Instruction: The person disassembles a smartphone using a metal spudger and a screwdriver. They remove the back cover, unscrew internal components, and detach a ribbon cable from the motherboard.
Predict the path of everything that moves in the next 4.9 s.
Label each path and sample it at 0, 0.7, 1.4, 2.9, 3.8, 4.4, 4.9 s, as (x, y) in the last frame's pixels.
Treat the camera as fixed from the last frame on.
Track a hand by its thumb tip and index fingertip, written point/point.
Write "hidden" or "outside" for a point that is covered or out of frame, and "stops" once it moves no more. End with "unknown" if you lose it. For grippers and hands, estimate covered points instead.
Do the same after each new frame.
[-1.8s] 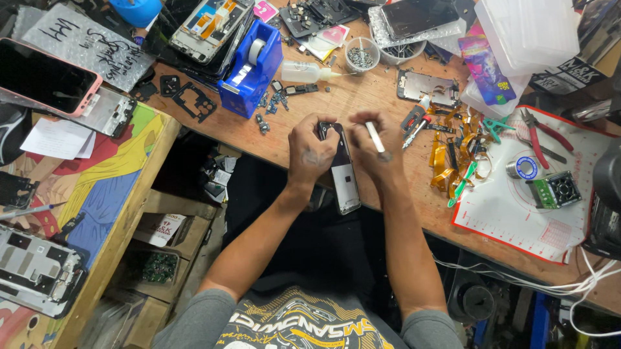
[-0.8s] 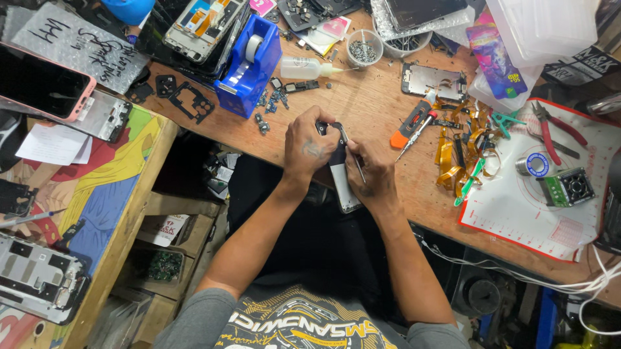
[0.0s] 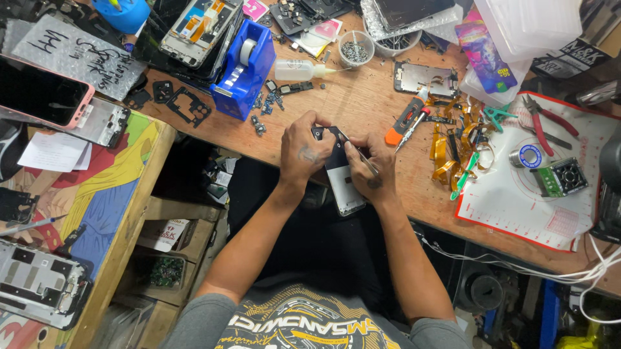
black and silver phone frame: (341, 172) (340, 173) (339, 172) (336, 184) (339, 177) (336, 160) (339, 156)
metal tweezers: (364, 159) (367, 161) (372, 196) (360, 178) (372, 182) (391, 188) (382, 192)
left hand: (328, 131)/(327, 127) (325, 130)/(324, 126) (324, 128)/(322, 126) (336, 145)/(334, 136) (328, 127)/(330, 125) (322, 112)/(324, 109) (329, 109)/(330, 106)
right hand: (348, 143)/(353, 142) (355, 150)/(359, 151) (363, 185)/(368, 187) (345, 173)/(354, 172) (355, 169)/(367, 172) (375, 178)/(384, 178) (364, 182)/(372, 182)

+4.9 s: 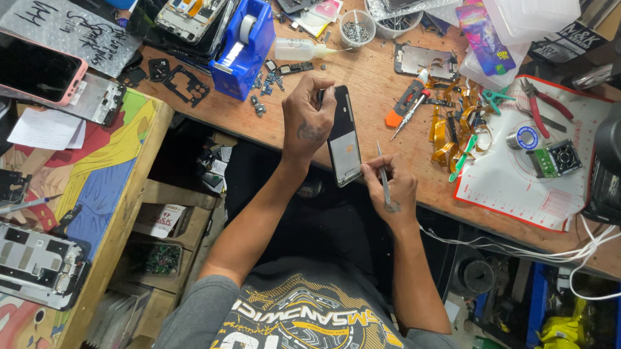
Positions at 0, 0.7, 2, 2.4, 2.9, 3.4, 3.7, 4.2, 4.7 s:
black and silver phone frame: (342, 138) (344, 133) (334, 129) (328, 128) (351, 135) (328, 127) (331, 128) (323, 120) (332, 113)
metal tweezers: (383, 174) (383, 172) (386, 168) (388, 172) (381, 172) (391, 178) (376, 187) (392, 198) (386, 198)
left hand: (332, 89)/(333, 87) (330, 89)/(330, 84) (325, 98)/(341, 87) (318, 97)/(334, 84) (367, 129)/(362, 98) (323, 104)/(334, 81) (330, 110)/(337, 83) (313, 98)/(327, 76) (327, 85)/(345, 62)
right hand: (366, 165)/(373, 165) (365, 163)/(370, 160) (369, 160)/(377, 157) (368, 161)/(374, 159) (363, 161)/(373, 161) (369, 165)/(381, 164) (356, 174)/(366, 172) (366, 193)/(385, 189) (365, 187)/(366, 170)

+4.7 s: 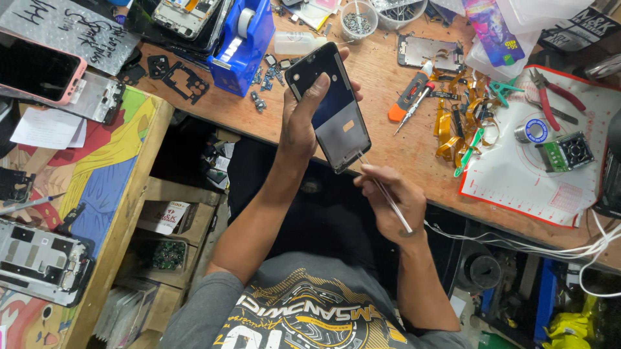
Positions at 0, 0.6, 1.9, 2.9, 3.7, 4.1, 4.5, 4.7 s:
metal tweezers: (385, 194) (364, 190) (397, 206) (375, 196) stops
left hand: (323, 78)/(342, 54) (313, 88)/(321, 57) (306, 77)/(333, 55) (295, 77)/(326, 63) (300, 74)/(335, 66) (289, 78)/(321, 64) (285, 80)/(312, 59) (286, 80)/(314, 59)
right hand: (363, 182)/(365, 166) (345, 168)/(356, 163) (377, 195)/(380, 178) (360, 182)/(366, 186) (357, 188)/(371, 194) (353, 184)/(369, 194) (357, 189)/(367, 187) (357, 188)/(367, 187)

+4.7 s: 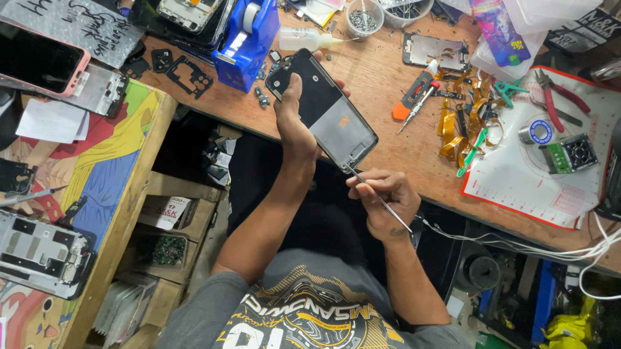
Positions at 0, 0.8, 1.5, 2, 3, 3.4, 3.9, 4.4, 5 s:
black and silver phone frame: (322, 110) (318, 112) (333, 104) (354, 102) (351, 104) (301, 119) (80, 230) outside outside
metal tweezers: (379, 199) (369, 196) (370, 172) (381, 154) (374, 159) (337, 161) (131, 237) (29, 314) (165, 195)
left hand: (291, 77)/(319, 57) (295, 92)/(307, 61) (320, 71)/(337, 62) (356, 70)/(338, 64) (342, 125)/(326, 96) (286, 167)/(273, 143) (12, 344)/outside outside (97, 232)/(82, 229)
right hand: (361, 187)/(371, 186) (346, 171)/(358, 172) (355, 156)/(355, 148) (366, 135)/(367, 127) (354, 143)/(369, 127) (310, 149)/(325, 133) (89, 252)/(79, 228) (26, 337)/outside (117, 194)/(109, 179)

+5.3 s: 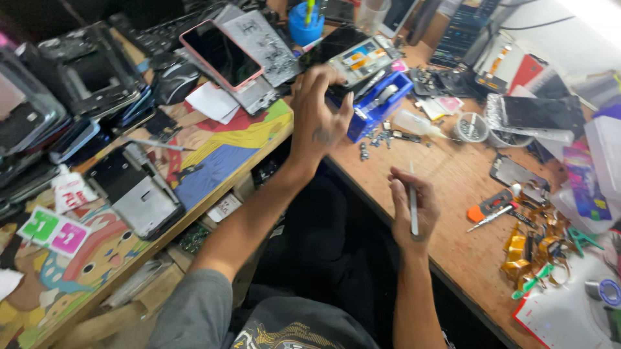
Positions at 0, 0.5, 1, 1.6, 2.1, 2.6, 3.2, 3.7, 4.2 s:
metal tweezers: (412, 202) (471, 241) (512, 243) hidden hidden hidden hidden hidden hidden
opened smartphone with orange ribbon cable: (364, 60) (383, 73) (381, 63) (431, 189) (411, 180) (419, 173) stops
red-capped precision screwdriver: (492, 216) (492, 216) (492, 216) (486, 210) (495, 203) (489, 167) (476, 173) (476, 174) (484, 175)
left hand: (348, 98)/(339, 83) (384, 94)/(371, 61) (380, 84)/(375, 54) (419, 207)/(432, 170) (424, 208)/(429, 165) (421, 198)/(419, 170) (409, 196)/(411, 172) (416, 188)/(416, 178) (420, 165)/(423, 154)
right hand: (397, 184)/(400, 175) (454, 222)/(455, 209) (487, 242)/(525, 233) (474, 203)/(508, 190) (494, 190)/(512, 184) (477, 168)/(504, 148) (457, 176)/(504, 151) (457, 176)/(502, 151) (462, 179)/(518, 157)

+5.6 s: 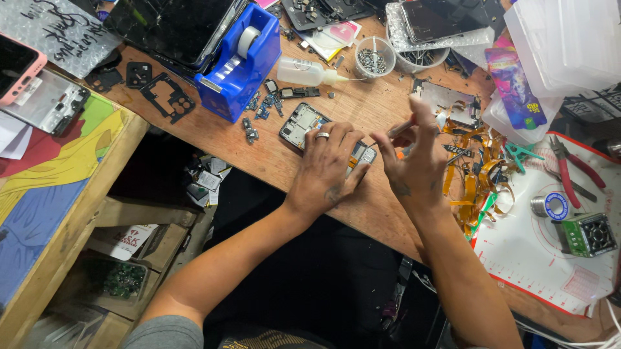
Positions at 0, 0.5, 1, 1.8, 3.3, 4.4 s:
red-capped precision screwdriver: (400, 130) (396, 133) (393, 134) (387, 142) (398, 130) (414, 123)
left hand: (370, 168)/(361, 134) (345, 159)/(358, 131) (347, 158)/(359, 143) (348, 157)/(357, 142) (346, 155)/(351, 144) (358, 150)/(366, 142)
right hand: (374, 134)/(414, 100) (385, 139)/(407, 105) (383, 140)/(401, 114) (383, 142)/(393, 120) (394, 134)/(414, 105) (410, 124)/(434, 95)

